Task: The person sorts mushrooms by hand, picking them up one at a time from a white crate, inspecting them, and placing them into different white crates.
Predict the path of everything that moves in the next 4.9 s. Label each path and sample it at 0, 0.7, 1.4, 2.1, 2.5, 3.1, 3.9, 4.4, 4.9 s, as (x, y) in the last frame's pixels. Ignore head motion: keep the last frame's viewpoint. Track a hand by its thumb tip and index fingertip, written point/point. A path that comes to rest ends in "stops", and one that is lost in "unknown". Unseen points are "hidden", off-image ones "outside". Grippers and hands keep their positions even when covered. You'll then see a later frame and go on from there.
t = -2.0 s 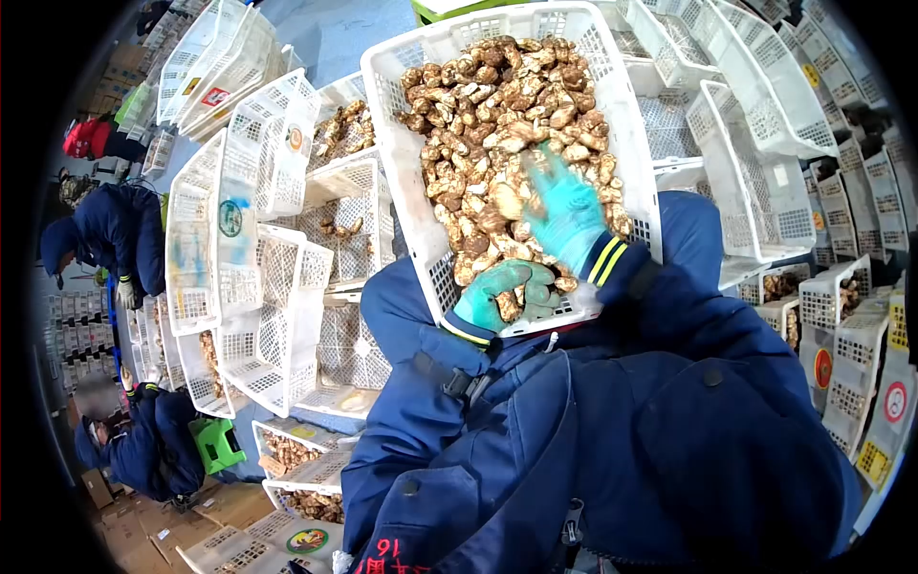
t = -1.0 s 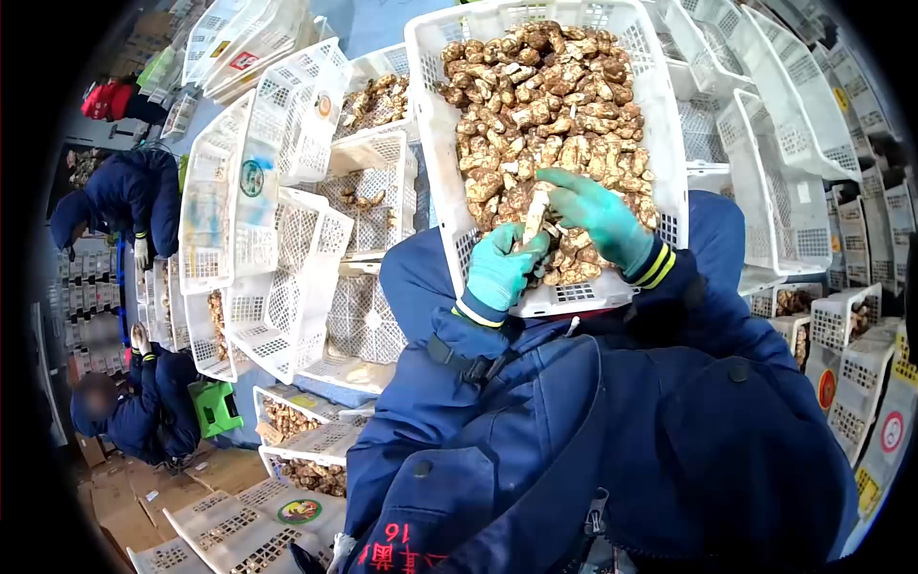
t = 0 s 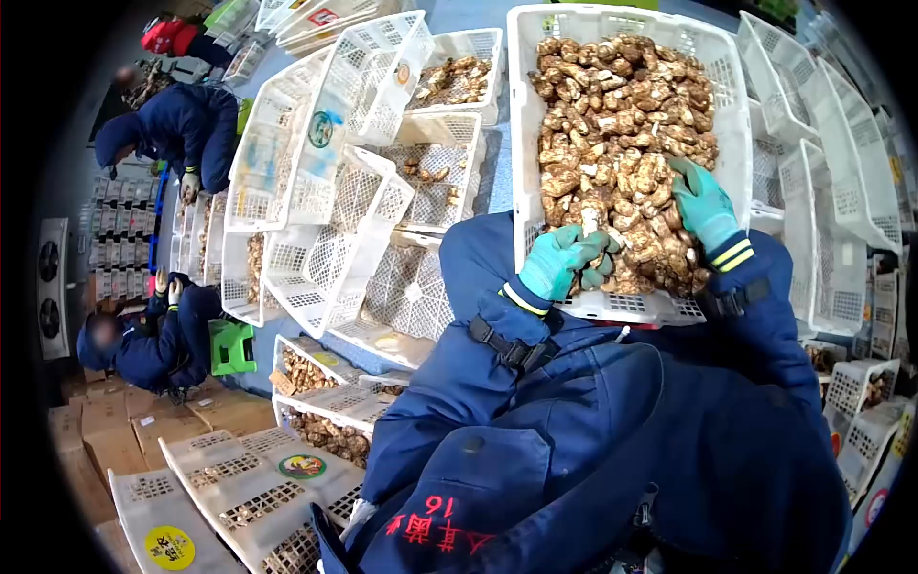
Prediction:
long pale mushroom: (590, 222) (431, 60) hidden hidden hidden hidden hidden hidden hidden
brown round-capped mushroom: hidden (447, 145) (511, 232) hidden hidden hidden hidden hidden hidden
slender tan mushroom: hidden hidden hidden hidden hidden hidden hidden (626, 241) (607, 232)
left hand: (602, 233)/(610, 245) (453, 97)/(453, 93) (469, 197)/(530, 185) (378, 176)/(412, 176) (597, 227)/(631, 244) (603, 218)/(624, 211) (602, 209)/(632, 222) (611, 215)/(634, 201) (594, 214)/(612, 199)
right hand: (676, 180)/(672, 156) (672, 200)/(669, 172) (678, 206)/(675, 179) (691, 198)/(687, 171) (664, 206)/(663, 184) (682, 185)/(675, 183) (655, 181)/(665, 165) (661, 165)/(663, 153) (672, 164)/(671, 155)

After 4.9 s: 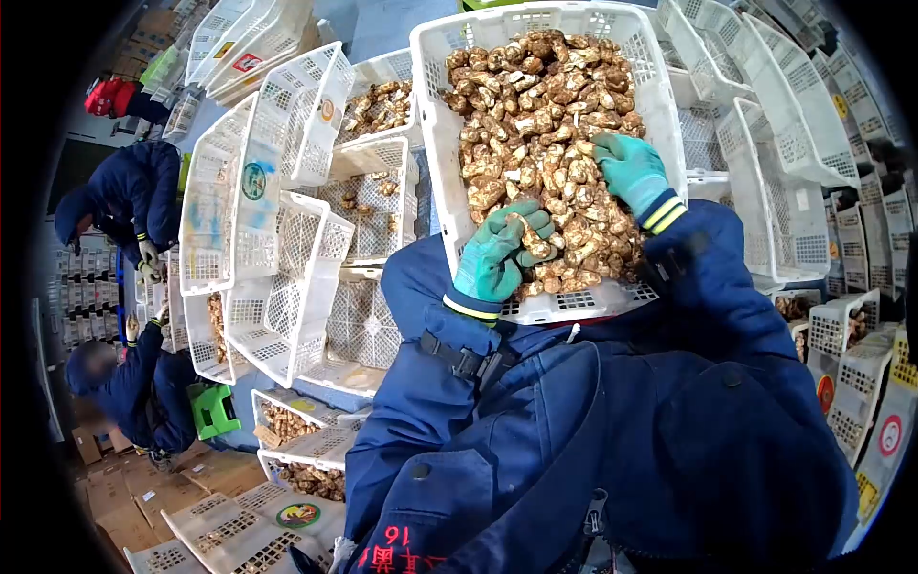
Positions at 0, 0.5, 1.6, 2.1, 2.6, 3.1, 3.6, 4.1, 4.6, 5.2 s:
slender tan mushroom: (532, 238) (512, 239) hidden hidden hidden (439, 234) (250, 241) (480, 265) (523, 271) (511, 255)
tapered tan mushroom: hidden (566, 197) hidden hidden hidden (425, 162) (210, 209) hidden hidden hidden
left hand: (514, 224)/(533, 203) (496, 207)/(531, 199) (525, 245)/(531, 220) (511, 211)/(537, 194) (488, 194)/(482, 168) (403, 188)/(445, 177) (208, 217)/(244, 190) (470, 227)/(502, 212) (532, 238)/(555, 228) (500, 216)/(528, 197)
right hand: (593, 153)/(593, 143) (585, 198)/(570, 184) (558, 252)/(551, 205) (536, 261)/(542, 226) (497, 212)/(490, 184) (432, 174)/(431, 143) (495, 151)/(482, 142) (624, 162)/(622, 141) (605, 129)/(600, 104) (621, 166)/(618, 146)

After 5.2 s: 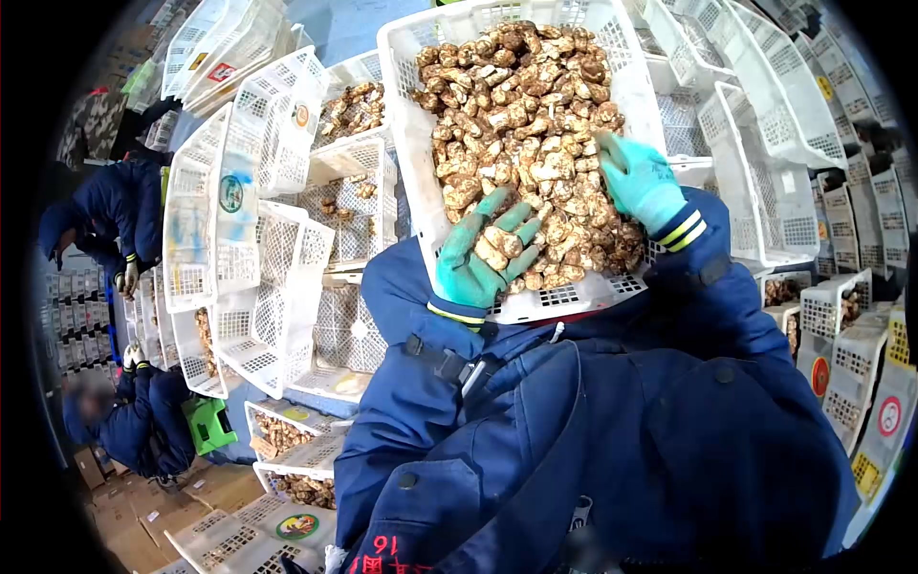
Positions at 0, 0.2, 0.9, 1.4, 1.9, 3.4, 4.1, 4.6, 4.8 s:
slender tan mushroom: (489, 254) (498, 263) (494, 275) (502, 273) (484, 258) hidden hidden (330, 262) (333, 273)
short tan mushroom: (503, 241) (515, 268) (506, 278) (514, 276) (504, 255) hidden hidden (329, 246) (332, 251)
slender tan mushroom: hidden hidden hidden hidden (502, 228) (448, 220) (449, 218) hidden hidden
left hand: (475, 215)/(505, 194) (493, 229)/(512, 213) (496, 242)/(518, 225) (501, 236)/(523, 217) (456, 212)/(508, 198) (430, 221)/(451, 186) (462, 231)/(465, 213) (307, 241)/(318, 220) (282, 265)/(307, 216)
right hand: (600, 157)/(597, 136) (584, 203)/(580, 176) (560, 180)/(554, 163) (541, 155)/(525, 129) (551, 172)/(545, 158) (471, 250)/(475, 210) (464, 247)/(464, 212) (524, 199)/(520, 175) (519, 204)/(510, 197)

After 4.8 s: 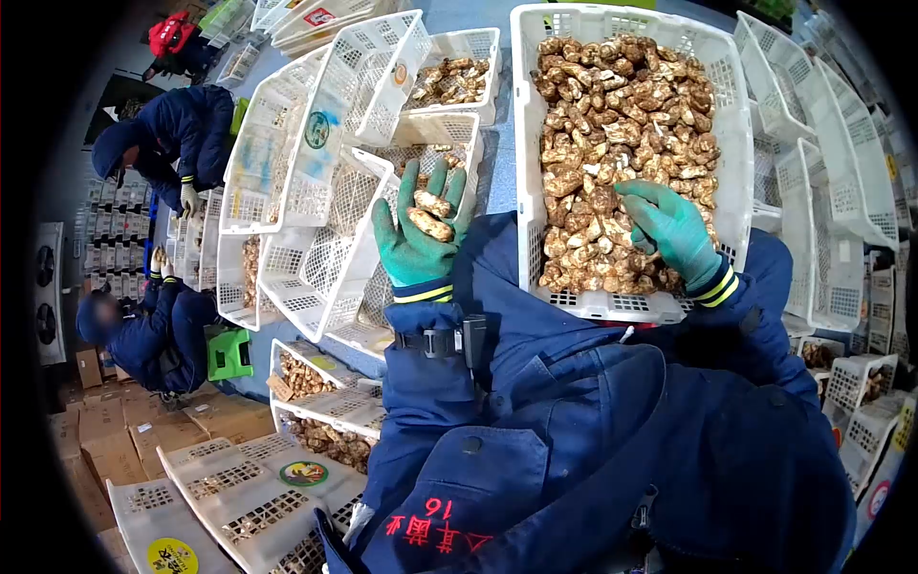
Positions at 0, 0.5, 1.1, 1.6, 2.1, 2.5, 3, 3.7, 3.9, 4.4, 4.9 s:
slender tan mushroom: (429, 225) hidden hidden (452, 216) (588, 234) hidden hidden hidden hidden hidden hidden
left hand: (378, 203)/(414, 164) (572, 192)/(588, 174) (569, 233)/(583, 220) (432, 171)/(474, 166) (585, 224)/(602, 208) (584, 230)/(598, 209) (589, 232)/(590, 201) (587, 181)/(622, 189) (620, 199)/(635, 191) (618, 251)/(604, 190) (554, 188)/(612, 198)
right hand: (629, 204)/(618, 196) (581, 247)/(599, 242) (576, 263)/(574, 249) (618, 249)/(594, 208) (640, 199)/(631, 185) (595, 234)/(590, 214) (606, 248)/(611, 190) (607, 243)/(617, 192) (628, 246)/(629, 209) (616, 235)/(606, 196) (645, 218)/(637, 168)

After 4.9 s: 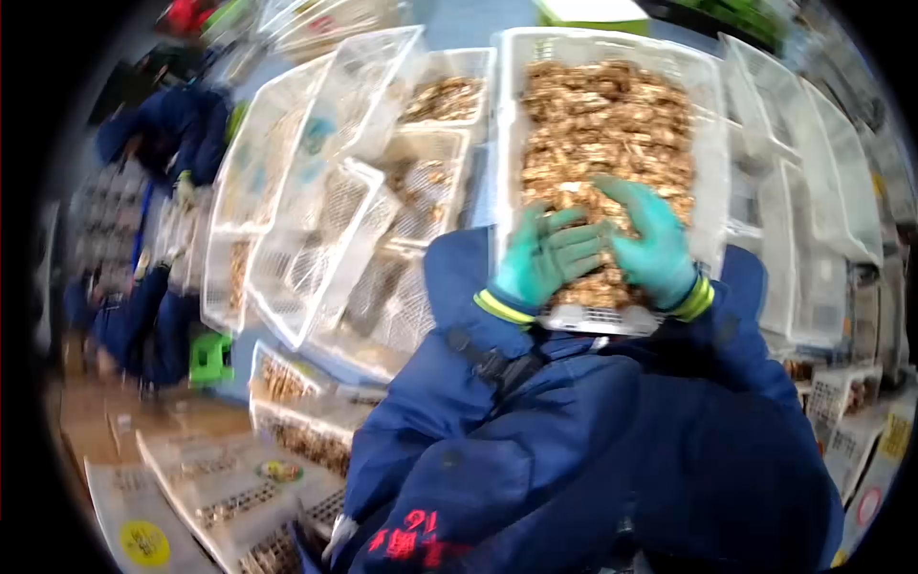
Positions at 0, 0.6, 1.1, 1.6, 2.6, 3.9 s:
small green plastic basket: (783, 405) (783, 405) (720, 444) (724, 403) (726, 400) hidden
left hand: (528, 201)/(584, 213) (621, 233)/(646, 225) (630, 230)/(640, 234) (667, 219)/(676, 235) (591, 199)/(619, 221) (592, 249)/(619, 264)
right hand: (612, 230)/(606, 182) (793, 345)/(807, 331) (697, 417)/(704, 416) (715, 379)/(720, 369) (756, 361)/(758, 354) (654, 185)/(646, 173)

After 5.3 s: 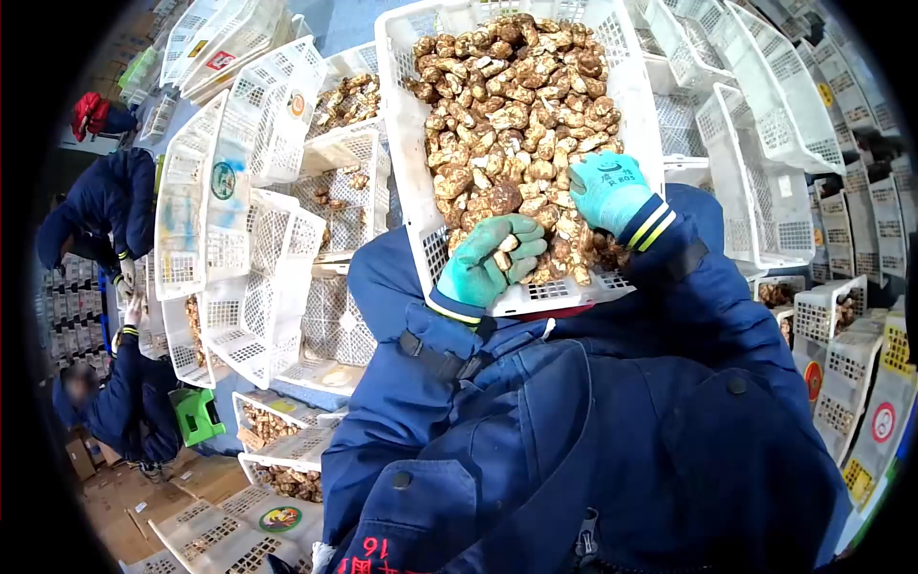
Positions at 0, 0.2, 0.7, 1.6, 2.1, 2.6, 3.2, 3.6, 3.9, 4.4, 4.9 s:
handful of small mushrooms: (505, 253) (494, 261) (492, 258) (483, 256) (472, 252) (473, 252) (474, 250) (477, 249) (472, 244) (465, 236) (447, 228)
left hand: (492, 224)/(525, 222) (488, 229)/(513, 222) (493, 222)/(525, 200) (473, 221)/(498, 207) (465, 215)/(481, 192) (461, 218)/(498, 209) (460, 217)/(491, 211) (460, 215)/(493, 202) (447, 209)/(491, 195) (457, 221)/(475, 203) (433, 208)/(455, 191)
right hand: (568, 193)/(575, 181) (544, 187)/(560, 172) (536, 170)/(539, 166) (491, 140)/(478, 122) (498, 160)/(484, 150) (472, 158)/(461, 144) (484, 134)/(467, 127) (468, 142)/(445, 130) (469, 157)/(462, 142) (430, 161)/(434, 148) (485, 165)/(470, 160)

